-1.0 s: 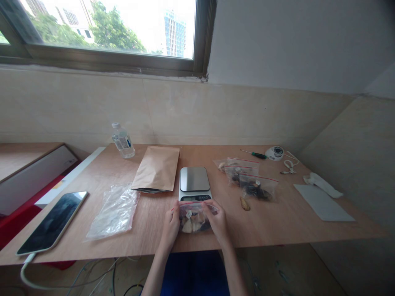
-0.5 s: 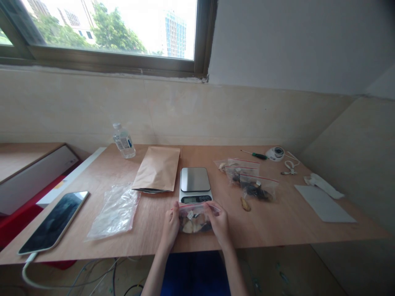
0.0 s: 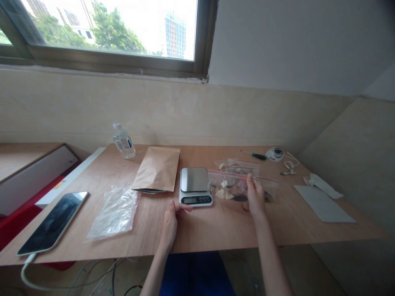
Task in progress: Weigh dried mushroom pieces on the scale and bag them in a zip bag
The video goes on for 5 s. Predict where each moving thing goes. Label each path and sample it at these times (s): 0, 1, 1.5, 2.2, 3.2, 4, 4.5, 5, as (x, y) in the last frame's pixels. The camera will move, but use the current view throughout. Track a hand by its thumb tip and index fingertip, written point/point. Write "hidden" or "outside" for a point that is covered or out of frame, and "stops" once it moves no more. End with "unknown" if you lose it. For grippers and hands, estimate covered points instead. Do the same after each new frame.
tan dried mushroom slice: (246, 206) (243, 200) (225, 193) (199, 176) stops
brown kraft paper pouch: (158, 170) (158, 170) (158, 170) (158, 170) (158, 170) (161, 172) (165, 179) (166, 180)
left hand: (172, 201)/(190, 208) (173, 201)/(190, 209) (173, 201)/(189, 210) (173, 200)/(190, 210) (156, 201)/(155, 187) (152, 184)/(154, 181) (163, 190)/(164, 185) (164, 197)/(167, 189)
right hand: (249, 175)/(240, 185) (241, 197)/(242, 192) (228, 198)/(224, 195) (224, 187)/(221, 183) (218, 191)/(213, 182) (204, 194)/(199, 184) (169, 199)/(168, 200) (161, 192)/(157, 182)

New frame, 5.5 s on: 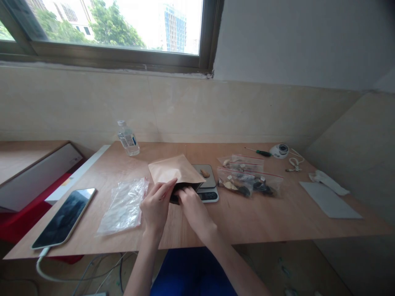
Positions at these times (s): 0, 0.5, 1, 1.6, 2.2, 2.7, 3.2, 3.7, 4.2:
clear zip bag of pale and dark mushrooms: (236, 183) (236, 183) (236, 183) (236, 183) (235, 181) (233, 170) stops
curved brown dried mushroom piece: hidden (204, 174) (208, 187) (208, 186) (201, 178) stops
left hand: (172, 187)/(174, 180) (167, 181)/(168, 175) (167, 182)/(168, 177) (164, 182)/(165, 176) (161, 181)/(162, 176) (160, 181)/(161, 176) (165, 186)/(167, 180) (167, 186)/(168, 181) (160, 184)/(162, 179)
right hand: (182, 196)/(173, 196) (212, 176)/(207, 173) (220, 190)/(213, 191) (215, 189)/(210, 185) (239, 174)/(236, 174) (222, 162)/(217, 160) unknown

